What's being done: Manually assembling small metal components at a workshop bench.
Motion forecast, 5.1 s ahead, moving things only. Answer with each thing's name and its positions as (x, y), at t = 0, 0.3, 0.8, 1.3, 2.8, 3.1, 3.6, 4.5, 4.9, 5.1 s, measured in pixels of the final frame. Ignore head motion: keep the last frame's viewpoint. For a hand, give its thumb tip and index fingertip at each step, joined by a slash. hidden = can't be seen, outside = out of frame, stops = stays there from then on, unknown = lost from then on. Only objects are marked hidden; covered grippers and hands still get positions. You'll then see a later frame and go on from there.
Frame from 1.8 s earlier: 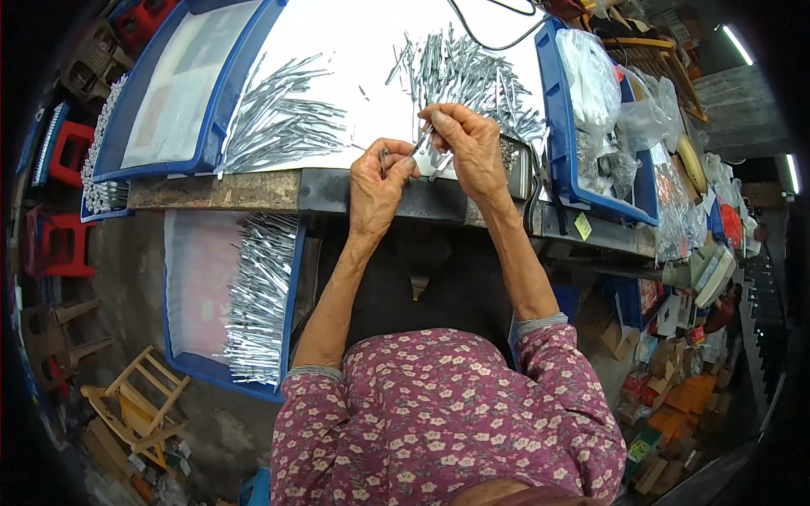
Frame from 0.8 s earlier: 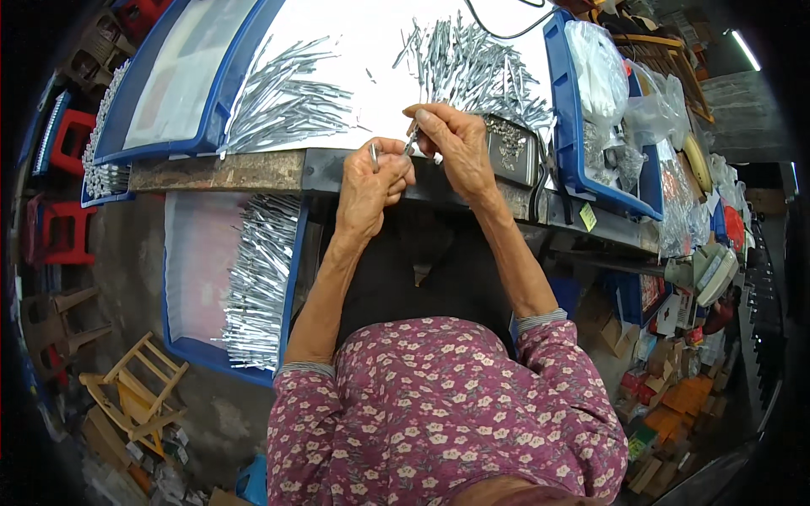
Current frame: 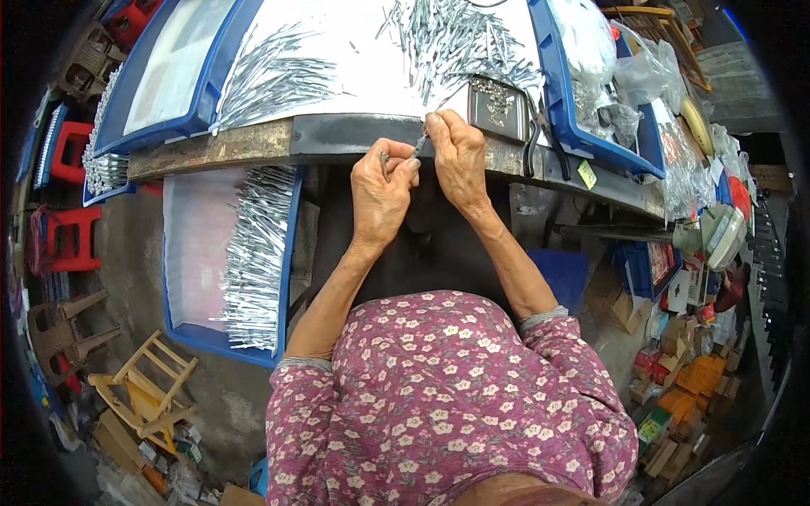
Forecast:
slim silver metal rod: (416, 149) (423, 185) (426, 196) (420, 197) (425, 189) (425, 188) (421, 188) hidden hidden hidden
slim silver metal rod: (383, 162) (390, 195) (391, 204) (389, 205) (395, 200) (396, 198) (391, 195) hidden hidden hidden
small metal pin: (423, 135) (429, 174) (429, 185) (424, 186) (427, 172) (429, 171) (428, 171) hidden hidden hidden
left hand: (413, 160)/(411, 160) (422, 193)/(421, 191) (422, 203)/(420, 203) (419, 203)/(419, 206) (425, 190)/(422, 196) (426, 188)/(422, 195) (417, 190)/(418, 195) (422, 77)/(425, 72) (413, 86)/(419, 77) (411, 81)/(413, 73)
right hand: (432, 117)/(432, 133) (435, 149)/(428, 168) (434, 166)/(428, 181) (429, 167)/(420, 181) (434, 188)/(422, 190) (433, 183)/(424, 189) (436, 183)/(422, 187) (456, 180)/(449, 178) (490, 159)/(485, 156) (508, 130)/(503, 127)

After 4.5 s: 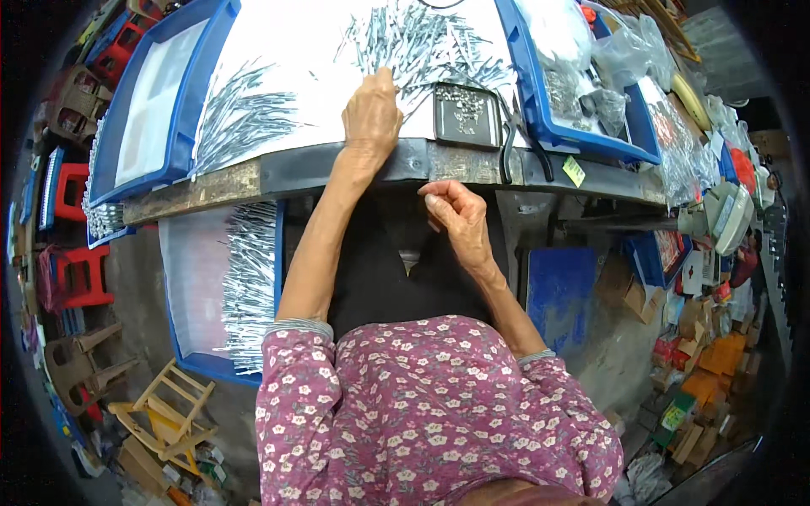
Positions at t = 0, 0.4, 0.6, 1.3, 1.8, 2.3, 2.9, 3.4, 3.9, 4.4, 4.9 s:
slim silver metal rod: hidden hidden hidden (359, 138) (329, 184) (338, 173) (387, 167) (395, 171) (398, 183) (404, 212) (404, 207)
small metal pin: (308, 124) (308, 124) (308, 124) (308, 124) (320, 115) (334, 105) (388, 150) (396, 157) (398, 173) (406, 197) (405, 192)
left hand: (384, 96)/(387, 89) (377, 105)/(382, 96) (373, 101)/(375, 92) (361, 136)/(354, 126) (341, 186)/(325, 180) (343, 173)/(363, 182) (400, 176)/(402, 186) (407, 179)/(410, 191) (407, 190)/(413, 207) (404, 221)/(415, 235) (406, 213)/(415, 229)
right hand: (430, 198)/(423, 196) (463, 171)/(458, 169) (479, 138)/(474, 135) (360, 89)/(362, 88) (315, 100)/(323, 87) (339, 103)/(339, 105) (394, 133)/(386, 140) (401, 141)/(395, 146) (400, 159)/(397, 164) (471, 169)/(460, 169) (470, 181)/(460, 181)

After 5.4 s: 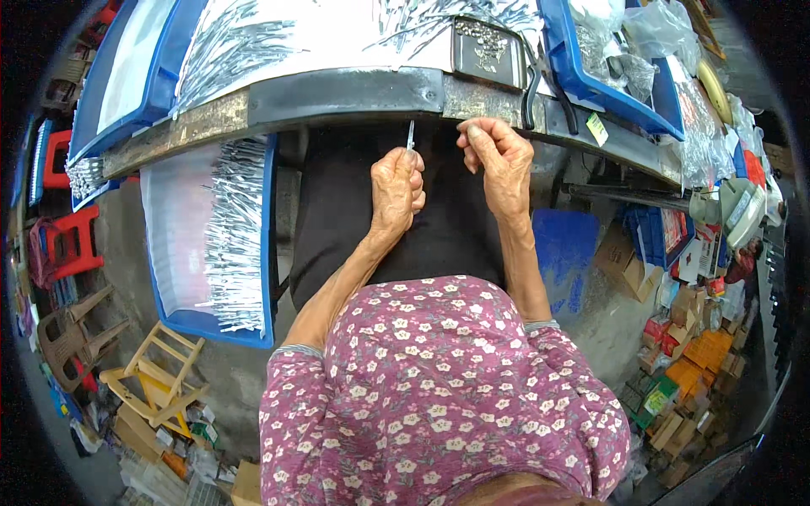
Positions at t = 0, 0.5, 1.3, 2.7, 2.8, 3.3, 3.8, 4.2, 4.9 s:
slim silver metal rod: (410, 144) (407, 68) hidden hidden hidden hidden hidden hidden hidden
small metal pin: (411, 129) (415, 52) hidden hidden hidden hidden hidden hidden hidden
left hand: (410, 150)/(418, 171) (408, 78)/(405, 87) outside (338, 87)/(345, 75) (332, 86)/(338, 74) (410, 62)/(417, 53) (502, 12)/(510, 6) (504, 14)/(501, 14) (507, 9)/(499, 7)
right hand: (473, 128)/(462, 129) (491, 106)/(479, 110) (467, 85)/(457, 90) (328, 15)/(333, 3) (321, 21)/(329, 4) outside (542, 101)/(532, 97) (530, 162)/(533, 153) (520, 159)/(519, 152)

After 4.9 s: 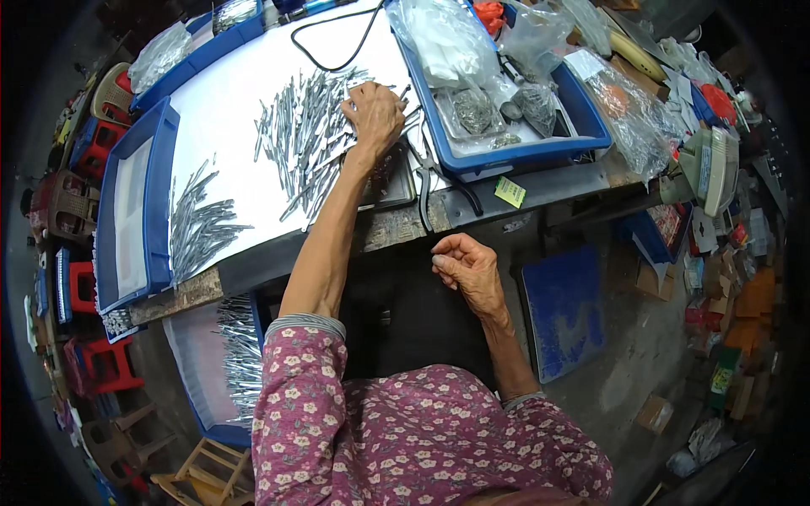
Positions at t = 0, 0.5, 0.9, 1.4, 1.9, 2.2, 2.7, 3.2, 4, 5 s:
slim silver metal rod: hidden hidden (331, 239) (316, 277) (320, 279) (322, 279) (320, 280) (321, 283) (328, 282) (334, 287)
slim silver metal rod: hidden hidden (322, 235) (290, 284) (293, 287) (294, 288) (293, 289) (294, 290) (309, 290) (318, 287)
small metal pin: hidden hidden (338, 259) (303, 276) (299, 279) (299, 282) (300, 281) (303, 286) (312, 279) (321, 284)
left hand: (395, 106)/(389, 107) (349, 113)/(352, 119) (320, 245)/(330, 242) (311, 283)/(316, 281) (324, 289)/(317, 279) (326, 289)/(319, 280) (325, 290)/(318, 281) (326, 289)/(319, 284) (327, 289)/(329, 286) (326, 293)/(331, 290)
right hand: (437, 258)/(436, 250) (424, 250)/(413, 245) (357, 235)/(353, 239) (318, 245)/(323, 243) (315, 248)/(320, 248) (314, 251)/(322, 253) (316, 250)/(322, 251) (314, 261)/(322, 262) (357, 246)/(354, 241) (347, 266)/(342, 261)

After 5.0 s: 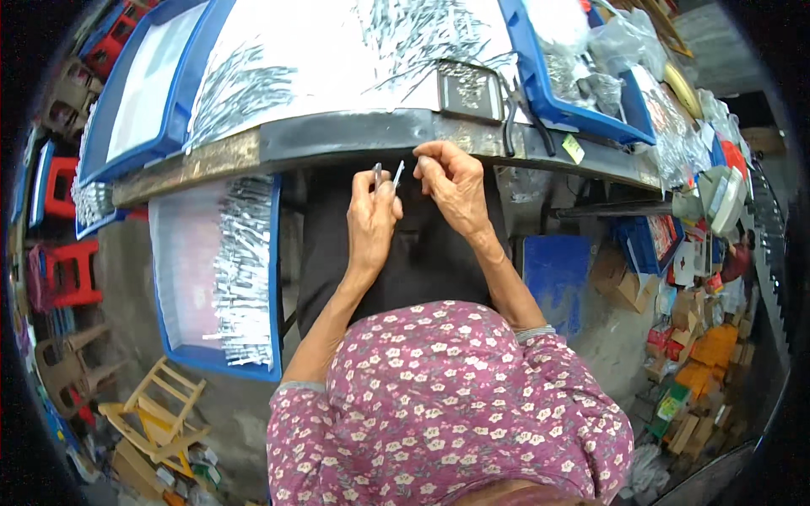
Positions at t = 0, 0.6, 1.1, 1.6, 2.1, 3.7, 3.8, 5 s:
slim silver metal rod: (396, 181) (399, 165) (359, 176) (333, 178) (332, 172) (411, 152) (411, 153) (406, 167)
slim silver metal rod: (377, 177) (390, 155) (347, 163) (321, 168) (319, 164) (403, 137) (403, 137) (408, 150)
small metal pin: (401, 166) (409, 144) (368, 151) (339, 153) (338, 146) (421, 132) (421, 132) (418, 140)
small metal pin: hidden hidden hidden hidden (309, 36) (410, 118) (410, 119) (413, 132)
left hand: (387, 184)/(390, 185) (385, 160)/(393, 171) (341, 171)/(356, 179) (316, 176)/(332, 184) (313, 169)/(332, 176) (399, 146)/(403, 158) (398, 146)/(403, 159) (397, 154)/(409, 172)
right hand: (423, 160)/(416, 155) (435, 121)/(426, 117) (316, 24)/(313, 22) (307, 28)/(301, 25) (314, 43)/(320, 36) (415, 104)/(402, 106) (415, 105)/(401, 107) (418, 122)/(406, 124)

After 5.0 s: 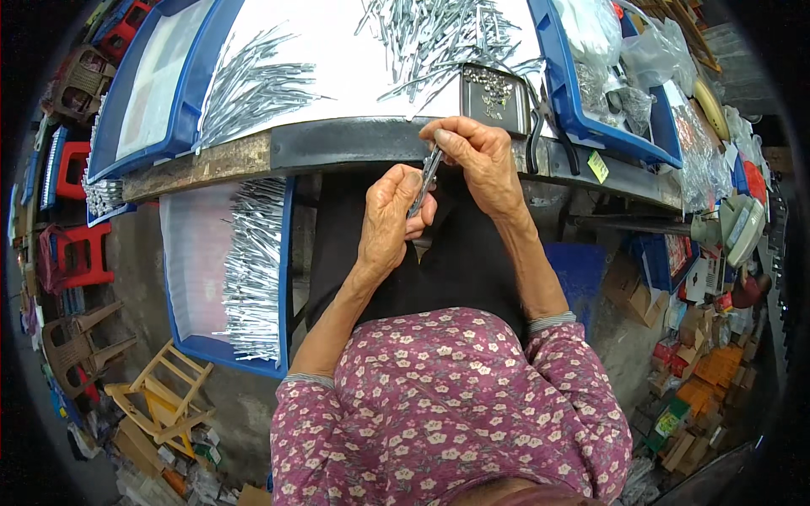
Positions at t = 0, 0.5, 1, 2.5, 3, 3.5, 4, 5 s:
slim silver metal rod: (424, 185) (425, 190) (424, 192) (415, 216) (410, 214) (415, 162) hidden hidden
slim silver metal rod: (427, 166) (428, 171) (429, 170) (407, 191) (407, 190) (414, 155) hidden hidden
small metal pin: (433, 147) (440, 149) (435, 154) (410, 171) (408, 173) (422, 143) hidden hidden
left hand: (415, 171)/(427, 188) (417, 175)/(426, 193) (416, 177)/(429, 194) (401, 198)/(413, 210) (402, 195)/(413, 208) (400, 172)/(413, 186) (444, 23)/(445, 8) (537, 73)/(523, 58)
right hand: (439, 137)/(426, 137) (446, 131)/(433, 131) (439, 140)/(427, 140) (425, 188)/(420, 180) (418, 187)/(413, 173) (441, 176)/(439, 157) (502, 175)/(499, 159) (500, 208)/(495, 198)

